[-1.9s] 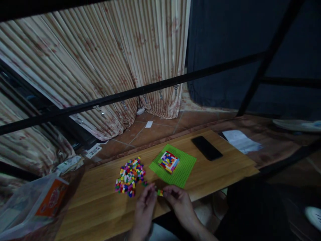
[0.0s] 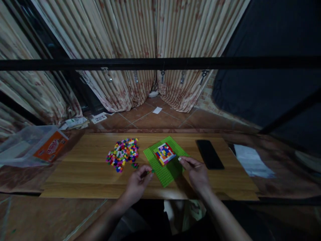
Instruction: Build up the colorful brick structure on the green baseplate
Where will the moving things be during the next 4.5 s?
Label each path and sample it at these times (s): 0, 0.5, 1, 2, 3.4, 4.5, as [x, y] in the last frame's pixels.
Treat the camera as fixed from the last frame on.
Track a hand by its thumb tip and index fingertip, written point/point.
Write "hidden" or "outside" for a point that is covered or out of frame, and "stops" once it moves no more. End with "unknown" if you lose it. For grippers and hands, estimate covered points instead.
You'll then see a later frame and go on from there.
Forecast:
small white brick: [179, 159] [172, 152] [172, 151] [172, 154] hidden hidden
small dark green brick: [153, 171] [147, 169] [148, 170] [147, 167] [169, 153] [170, 152]
left hand: [153, 175]/[152, 174] [146, 171]/[146, 172] [146, 172]/[147, 172] [144, 170]/[146, 169] stops
right hand: [179, 160]/[178, 159] [173, 152]/[173, 152] [172, 151]/[172, 152] [171, 154]/[173, 152] [171, 155]/[169, 154] [170, 150]/[173, 148]

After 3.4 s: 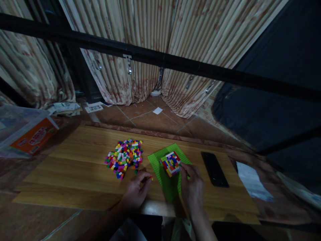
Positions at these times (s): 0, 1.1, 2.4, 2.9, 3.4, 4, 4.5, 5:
small yellow brick: [152, 179] [152, 179] [150, 178] [152, 177] [160, 175] [180, 164] stops
right hand: [182, 167]/[179, 165] [178, 160]/[180, 157] [161, 179]/[158, 174] [154, 180]/[149, 177] [163, 177]/[160, 174] [182, 165]/[180, 165] [180, 162]/[182, 161] [178, 162]/[180, 161]

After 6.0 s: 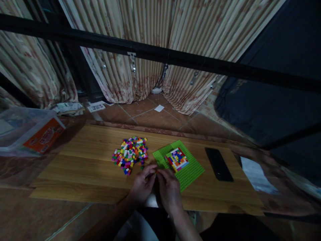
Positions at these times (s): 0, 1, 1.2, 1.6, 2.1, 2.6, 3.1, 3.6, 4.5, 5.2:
small orange brick: [156, 171] [180, 155] [180, 154] [179, 153] [179, 154] hidden hidden hidden hidden hidden
small lime green brick: hidden [157, 173] [157, 173] [157, 174] [157, 174] [157, 174] [157, 172] [163, 169] [177, 155] [177, 155]
left hand: [155, 175]/[157, 166] [156, 175]/[159, 172] [156, 175]/[159, 173] [156, 176]/[159, 173] [156, 176]/[159, 173] [156, 175]/[159, 171] [155, 174]/[158, 169] [155, 174]/[158, 168] [156, 175]/[159, 171] [156, 175]/[159, 172]
right hand: [160, 173]/[154, 171] [183, 157]/[181, 157] [182, 155]/[180, 156] [181, 153]/[181, 155] [180, 153]/[181, 152] [180, 154]/[182, 152] [164, 174]/[160, 170] [166, 171]/[163, 169] [180, 154]/[178, 155] [178, 158]/[176, 155]

